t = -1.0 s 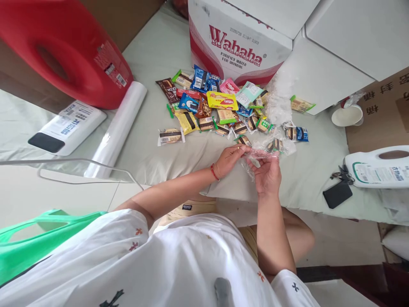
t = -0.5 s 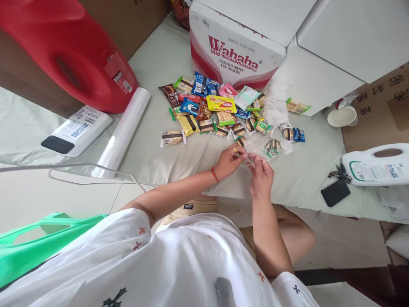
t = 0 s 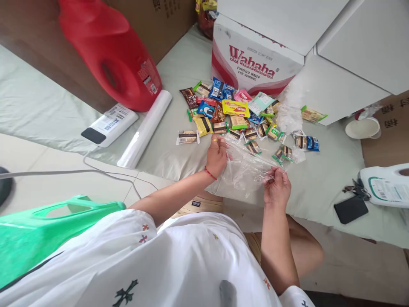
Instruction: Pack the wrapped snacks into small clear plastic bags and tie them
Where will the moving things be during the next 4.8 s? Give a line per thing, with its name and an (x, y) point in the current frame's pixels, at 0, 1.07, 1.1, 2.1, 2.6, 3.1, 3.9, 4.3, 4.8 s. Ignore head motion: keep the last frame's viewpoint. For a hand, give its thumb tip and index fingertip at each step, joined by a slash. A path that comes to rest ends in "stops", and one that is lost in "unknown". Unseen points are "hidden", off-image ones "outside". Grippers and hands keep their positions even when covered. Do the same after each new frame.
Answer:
clear plastic wrap sheet: (243, 171) (237, 184) (235, 183) (235, 180) (235, 177) (234, 177) (232, 177) (223, 176) (240, 174)
yellow and green snack packet pair: (236, 109) (236, 109) (236, 109) (236, 109) (236, 109) (240, 103) (242, 119) (233, 173) (231, 171)
left hand: (226, 136)/(224, 142) (221, 170)/(220, 156) (220, 168)/(219, 159) (229, 173)/(230, 156) (218, 168)/(220, 151) (218, 167)/(220, 152) (218, 168)/(220, 152) (218, 168)/(220, 151) (213, 161)/(215, 149)
right hand: (279, 166)/(273, 169) (246, 158)/(244, 160) (246, 155)/(245, 159) (237, 183)/(247, 166) (271, 147)/(268, 144) (234, 107)/(249, 106) (237, 110)/(241, 110) (233, 163)/(238, 164) (201, 201)/(206, 182)

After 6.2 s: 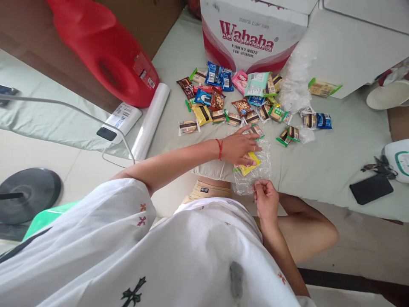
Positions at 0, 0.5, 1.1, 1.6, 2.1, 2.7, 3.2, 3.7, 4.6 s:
clear plastic wrap sheet: (254, 166) (259, 170) (258, 174) (244, 171) (241, 170) (244, 166) (243, 165) (244, 163) (243, 167)
yellow and green snack packet pair: (248, 163) (246, 175) (246, 175) (240, 171) (235, 170) (238, 162) (238, 162) (240, 160) (242, 167)
left hand: (254, 163)/(260, 155) (251, 168)/(249, 168) (254, 165)/(252, 166) (249, 162)/(247, 157) (230, 186)/(230, 185) (217, 172)/(224, 168) (214, 161)/(213, 162) (232, 162)/(236, 167) (243, 173)/(243, 164)
right hand: (256, 180)/(257, 185) (274, 179)/(275, 184) (261, 157)/(264, 150) (246, 178)/(248, 175) (245, 181)/(240, 175) (235, 174)/(228, 165) (238, 174)/(229, 166) (237, 176)/(231, 166) (256, 163)/(260, 167)

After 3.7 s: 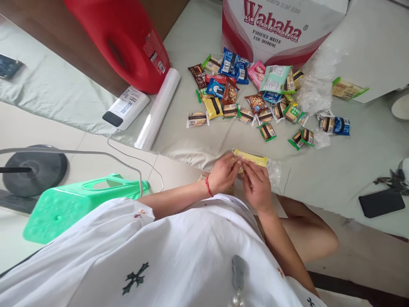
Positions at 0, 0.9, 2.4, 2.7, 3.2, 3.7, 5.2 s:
clear plastic wrap sheet: (253, 164) (251, 167) (244, 164) (242, 162) (247, 157) (258, 150) (253, 167)
yellow and green snack packet pair: (251, 160) (251, 167) (244, 164) (242, 162) (247, 157) (258, 150) (253, 167)
left hand: (241, 161)/(243, 166) (250, 173)/(251, 163) (246, 149)/(248, 153) (222, 133)/(228, 131) (234, 160)/(240, 157) unknown
right hand: (245, 176)/(239, 165) (266, 165)/(268, 169) (231, 176)/(240, 158) (240, 174)/(239, 157) (236, 169)/(238, 153) (256, 161)/(256, 150) (262, 173)/(255, 167)

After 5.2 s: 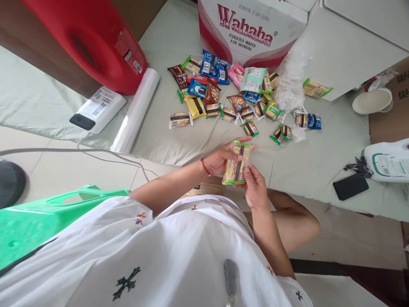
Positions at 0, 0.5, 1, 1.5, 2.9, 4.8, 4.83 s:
clear plastic wrap sheet: (237, 163) (242, 158) (303, 175) (316, 169) (258, 176) (387, 97) (387, 97)
yellow and green snack packet pair: (237, 163) (242, 158) (303, 175) (316, 169) (258, 176) (387, 97) (387, 97)
left hand: (241, 156)/(250, 139) (246, 145)/(248, 147) (221, 146)/(222, 143) (216, 155)/(219, 153) (262, 181)/(277, 160) (196, 155)/(200, 151) (196, 155)/(200, 151)
right hand: (246, 167)/(240, 163) (245, 170)/(248, 161) (309, 181)/(309, 179) (317, 173)/(323, 176) (265, 183)/(262, 171) (325, 137)/(322, 136) (320, 141)/(318, 139)

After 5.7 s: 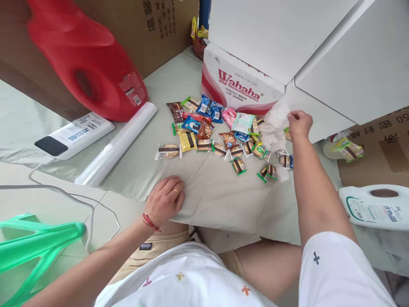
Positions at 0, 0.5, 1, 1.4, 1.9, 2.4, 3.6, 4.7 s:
small folded clear plastic bag: (279, 115) (254, 172) (280, 194) (260, 177) (267, 184) (260, 205) (271, 185) (249, 217)
left hand: (181, 189)/(186, 187) (254, 175)/(246, 177) (248, 173)/(241, 172) (253, 187)/(246, 183) (251, 180)/(245, 176) (257, 201)/(249, 191) (257, 182)/(254, 186) (250, 212)/(248, 206)
right hand: (287, 109)/(287, 114) (259, 181)/(262, 181) (279, 203)/(282, 206) (260, 183)/(262, 182) (289, 192)/(292, 194) (268, 201)/(269, 201) (273, 186)/(277, 188) (260, 152)/(260, 149)

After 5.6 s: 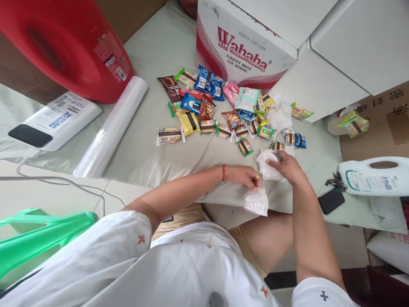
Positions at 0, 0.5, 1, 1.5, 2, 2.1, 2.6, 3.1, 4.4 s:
small folded clear plastic bag: (256, 201) (255, 202) (260, 199) (266, 177) (258, 170) (260, 170) (260, 171) (269, 177) (260, 173)
small folded clear plastic bag: (269, 165) (287, 158) (307, 150) (272, 91) hidden hidden hidden hidden hidden
small crumpled clear plastic bag: (269, 165) (287, 158) (307, 150) hidden hidden hidden hidden hidden hidden
small folded clear plastic bag: (268, 167) (286, 160) (305, 153) hidden hidden hidden hidden hidden hidden
left hand: (258, 197)/(256, 191) (257, 198)/(256, 192) (261, 195)/(259, 188) (265, 172)/(260, 171) (265, 165)/(258, 164) (264, 166)/(257, 163) (266, 166)/(259, 166) (266, 161)/(258, 166) (267, 162)/(255, 158)

